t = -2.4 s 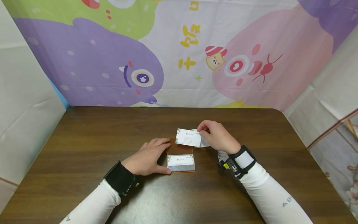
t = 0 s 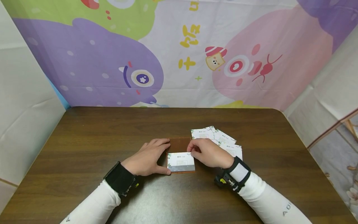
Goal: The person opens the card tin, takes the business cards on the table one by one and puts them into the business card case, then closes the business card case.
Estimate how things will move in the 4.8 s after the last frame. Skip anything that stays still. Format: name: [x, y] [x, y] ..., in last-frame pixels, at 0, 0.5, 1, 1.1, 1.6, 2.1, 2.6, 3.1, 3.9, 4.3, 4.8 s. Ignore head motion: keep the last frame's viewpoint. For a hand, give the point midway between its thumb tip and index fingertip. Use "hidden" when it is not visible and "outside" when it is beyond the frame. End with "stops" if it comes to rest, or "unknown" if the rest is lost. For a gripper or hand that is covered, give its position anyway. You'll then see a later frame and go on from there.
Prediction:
right hand: [188, 150] [187, 153] [187, 154] [187, 154] [190, 152] [199, 148] [212, 146] [225, 148] [233, 148] [234, 148] [236, 144]

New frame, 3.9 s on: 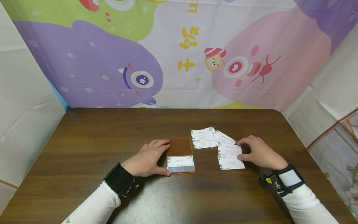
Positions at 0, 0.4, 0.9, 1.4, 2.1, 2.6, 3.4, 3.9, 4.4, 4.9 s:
white business card with leaf pattern: [230, 152] [231, 152] [231, 150] [226, 146] [214, 141] [200, 141] [186, 147] [181, 150] [180, 155] [181, 158]
right hand: [232, 149] [234, 149] [235, 144] [232, 140] [220, 135] [208, 135] [194, 138] [188, 141] [188, 145] [188, 149]

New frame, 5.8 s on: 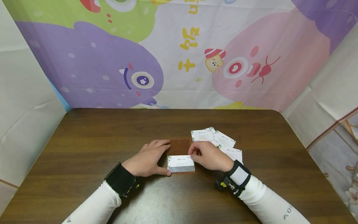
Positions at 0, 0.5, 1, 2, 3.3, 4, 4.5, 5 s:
right hand: [188, 153] [188, 154] [188, 154] [199, 151] [228, 150] [233, 152] stops

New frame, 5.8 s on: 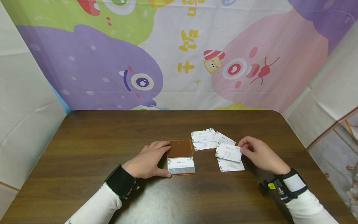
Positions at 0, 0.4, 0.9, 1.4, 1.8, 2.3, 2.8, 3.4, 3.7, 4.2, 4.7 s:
white business card with leaf pattern: [229, 152] [223, 148] [215, 145] [204, 143] [196, 144] [186, 146] [181, 151] [180, 155] [180, 158] [181, 161] [181, 163]
right hand: [234, 146] [229, 143] [221, 139] [211, 137] [203, 137] [194, 139] [188, 142] [188, 146] [188, 148] [189, 151] [188, 153]

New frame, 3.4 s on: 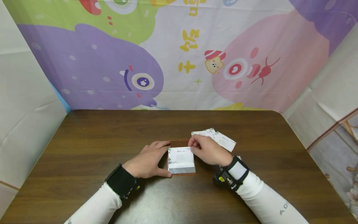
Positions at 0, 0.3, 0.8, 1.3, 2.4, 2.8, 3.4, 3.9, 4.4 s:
white business card with leaf pattern: [181, 155] [181, 158] [181, 161] [181, 163] stops
right hand: [188, 145] [189, 148] [189, 151] [189, 153] [188, 155] [190, 152] [197, 143] [200, 138] [204, 135]

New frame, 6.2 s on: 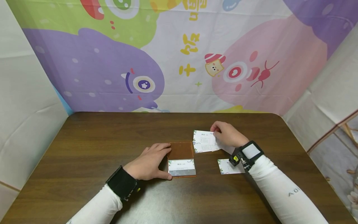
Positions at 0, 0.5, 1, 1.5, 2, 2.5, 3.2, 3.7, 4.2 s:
white business card with leaf pattern: [205, 138] [203, 138] [198, 139] [192, 142] [186, 146] [182, 151] [181, 156] [181, 158] [182, 161]
right hand: [209, 131] [209, 130] [204, 131] [198, 134] [193, 137] [189, 141] [187, 146] [188, 148] [188, 150]

